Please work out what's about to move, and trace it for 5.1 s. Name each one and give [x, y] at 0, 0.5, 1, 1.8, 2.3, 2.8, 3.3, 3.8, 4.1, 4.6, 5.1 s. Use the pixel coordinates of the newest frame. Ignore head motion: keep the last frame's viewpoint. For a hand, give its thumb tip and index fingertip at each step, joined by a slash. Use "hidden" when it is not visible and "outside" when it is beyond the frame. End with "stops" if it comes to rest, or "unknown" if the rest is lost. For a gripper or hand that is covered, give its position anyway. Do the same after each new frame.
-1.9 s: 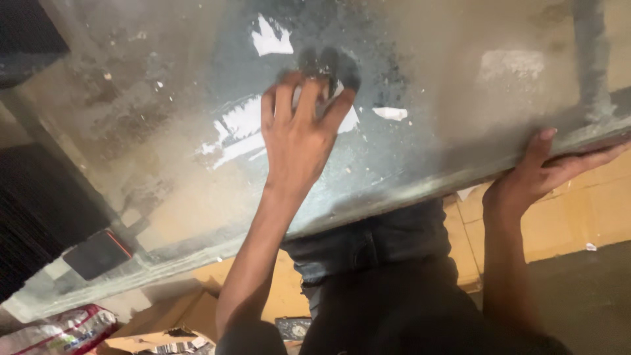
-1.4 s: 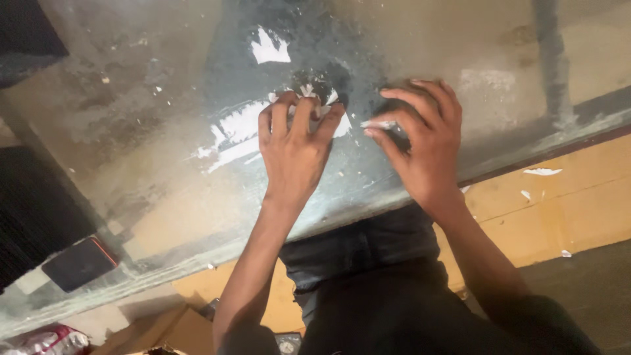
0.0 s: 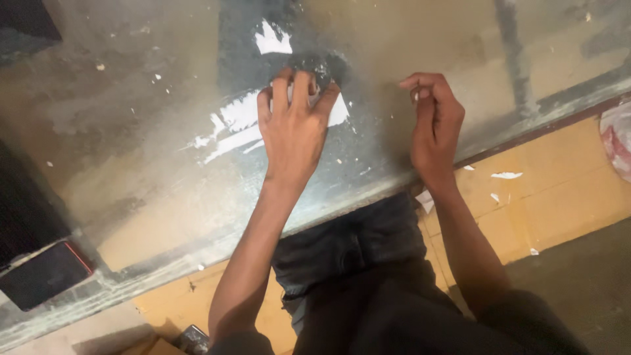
white paper scraps: [415, 96] [421, 106] [426, 117] [424, 118] [397, 106] [350, 117] [396, 125] [381, 111] [383, 106] [381, 116] [378, 112]
left hand: [321, 107]/[328, 90] [316, 108]/[329, 90] [313, 110]/[329, 93] [306, 117]/[320, 95] [309, 116]/[291, 111] [272, 103]/[275, 98] [328, 106]/[317, 74] [307, 97]/[307, 76] [307, 95]/[298, 72] [305, 89]/[298, 72] [305, 86]/[304, 79]
right hand: [420, 87]/[403, 85] [413, 90]/[404, 94] [408, 91]/[404, 92] [406, 96]/[403, 96] [397, 97]/[384, 83] [330, 119]/[332, 112] [397, 106]/[398, 133] [400, 85]/[401, 105] [402, 82]/[403, 104] [399, 79]/[399, 103] [398, 85]/[398, 108]

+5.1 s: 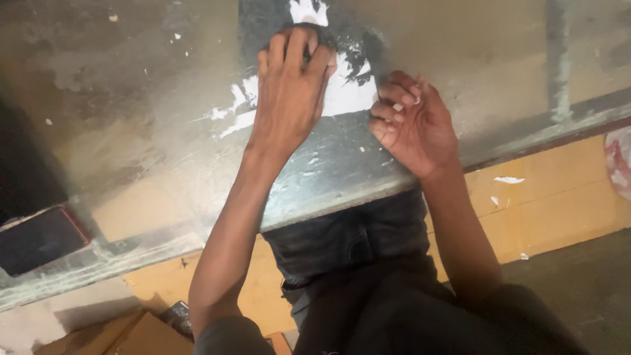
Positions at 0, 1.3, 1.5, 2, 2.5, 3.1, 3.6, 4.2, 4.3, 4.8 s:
white paper scraps: [398, 106] [406, 101] [405, 94] [405, 108] [404, 122] hidden hidden hidden hidden hidden
cardboard cover with printed white paper: hidden hidden hidden hidden hidden hidden outside outside outside [345, 170]
left hand: [327, 71]/[327, 64] [324, 71]/[321, 61] [315, 62]/[316, 59] [348, 106]/[370, 92] [276, 68]/[289, 60] [326, 126]/[360, 107] outside outside outside [13, 75]/[70, 66]
right hand: [423, 80]/[420, 103] [427, 81]/[421, 87] [410, 92]/[411, 68] [447, 72]/[462, 96] [413, 92]/[416, 85] [513, 116]/[517, 124] [545, 222]/[557, 218] outside [619, 267]/outside [397, 200]/[381, 144]

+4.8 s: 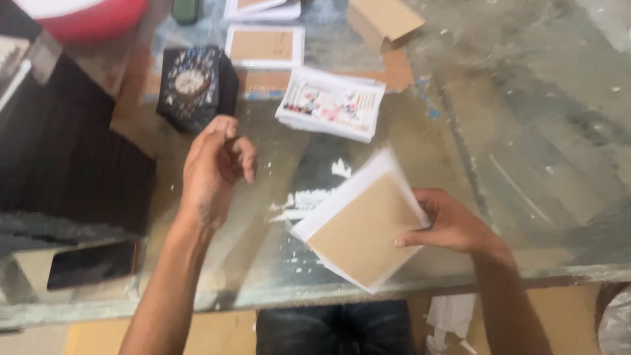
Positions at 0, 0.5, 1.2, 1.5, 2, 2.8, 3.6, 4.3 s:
cardboard cover with printed white paper: [360, 223] [334, 218] [329, 202] [329, 201] [354, 199] [338, 202] [334, 203] [349, 220]
left hand: [247, 123]/[262, 127] [318, 213]/[341, 194] [302, 197]/[308, 187] [296, 193]/[297, 169] [318, 205]/[323, 201] [309, 194]/[323, 172] [286, 212]/[291, 191] [318, 188]/[330, 182]
right hand: [392, 244]/[384, 211] [366, 203]/[359, 184] [347, 207]/[349, 171] [337, 216]/[369, 162] [363, 230]/[366, 216] [352, 183]/[348, 172] [349, 218]/[374, 165] [370, 193]/[368, 176]

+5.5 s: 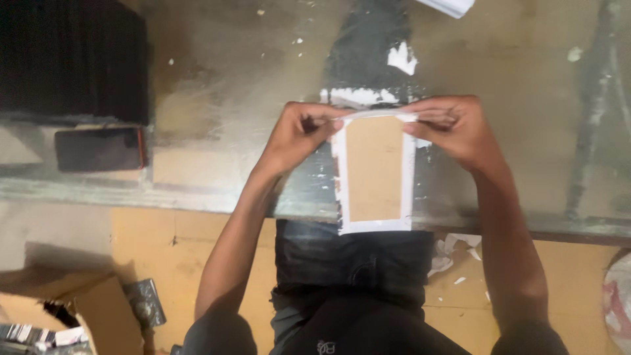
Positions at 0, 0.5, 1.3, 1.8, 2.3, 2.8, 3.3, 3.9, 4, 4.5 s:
cardboard cover with printed white paper: [375, 171] [364, 169] [361, 170] [354, 167] [362, 170] [399, 179] [369, 150] [353, 148] [350, 145] [360, 139]
black smartphone with red edge: [100, 149] [100, 149] [100, 149] [100, 149] [100, 149] [100, 149] [100, 149] [100, 149] [100, 149] [84, 121]
left hand: [339, 124]/[351, 112] [327, 151]/[354, 127] [374, 86]/[399, 65] [417, 90]/[436, 58] [392, 104]/[357, 114] [340, 185]/[357, 157] [327, 113]/[341, 116] [314, 88]/[327, 115] [300, 84]/[310, 88] [82, 116]/[9, 137]
right hand: [405, 126]/[402, 111] [381, 150]/[382, 117] [373, 156]/[384, 115] [362, 150]/[442, 84] [382, 193]/[427, 165] [423, 161]/[443, 126] [424, 103]/[412, 124] [399, 96]/[395, 107] [397, 94]/[394, 108] [399, 92]/[394, 99]

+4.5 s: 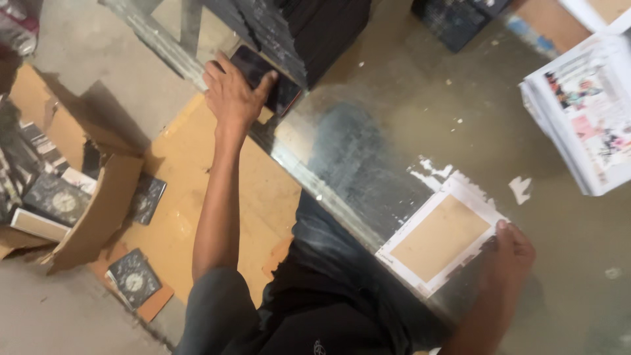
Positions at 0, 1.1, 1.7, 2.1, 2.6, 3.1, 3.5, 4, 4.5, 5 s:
cardboard cover with printed white paper: [441, 238] [452, 251] [458, 237] [471, 228] [485, 227] [485, 221] [477, 227] [477, 223] [410, 109] outside
black smartphone with red edge: [262, 79] [266, 103] [285, 126] stops
left hand: [272, 77]/[217, 56] [262, 99]/[267, 97] [434, 191]/[445, 194] [443, 187]/[445, 192] [441, 209]/[463, 188] [458, 157]/[468, 153] [484, 184]/[519, 173] [495, 173]/[499, 159] [267, 26]/[255, 2] outside
right hand: [502, 228]/[492, 229] [507, 231]/[497, 228] [492, 237]/[488, 239] [488, 226]/[485, 229] [469, 219]/[477, 213] [442, 230]/[458, 201] [438, 231]/[480, 206] [417, 244]/[507, 220] [444, 268]/[460, 264] [484, 291]/[491, 284]

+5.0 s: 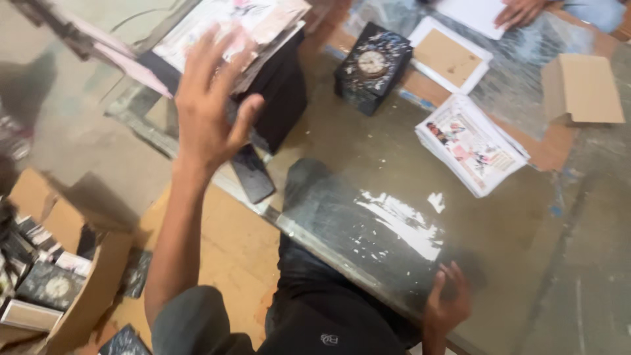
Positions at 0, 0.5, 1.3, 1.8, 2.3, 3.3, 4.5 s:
cardboard cover with printed white paper: [472, 144] [472, 144] [474, 134] [537, 208] [409, 249] [398, 229] [384, 247]
left hand: [263, 95]/[247, 47] [459, 140]/[472, 120] [481, 174]/[484, 170] [523, 175]/[521, 170] [429, 218]/[454, 199] [390, 213]/[401, 206] [372, 244]/[400, 235]
right hand: [442, 275]/[446, 268] [449, 277]/[473, 272] [447, 277]/[461, 271] [490, 263]/[561, 274] [443, 253]/[445, 244] [402, 236]/[435, 212] [420, 262]/[423, 247]

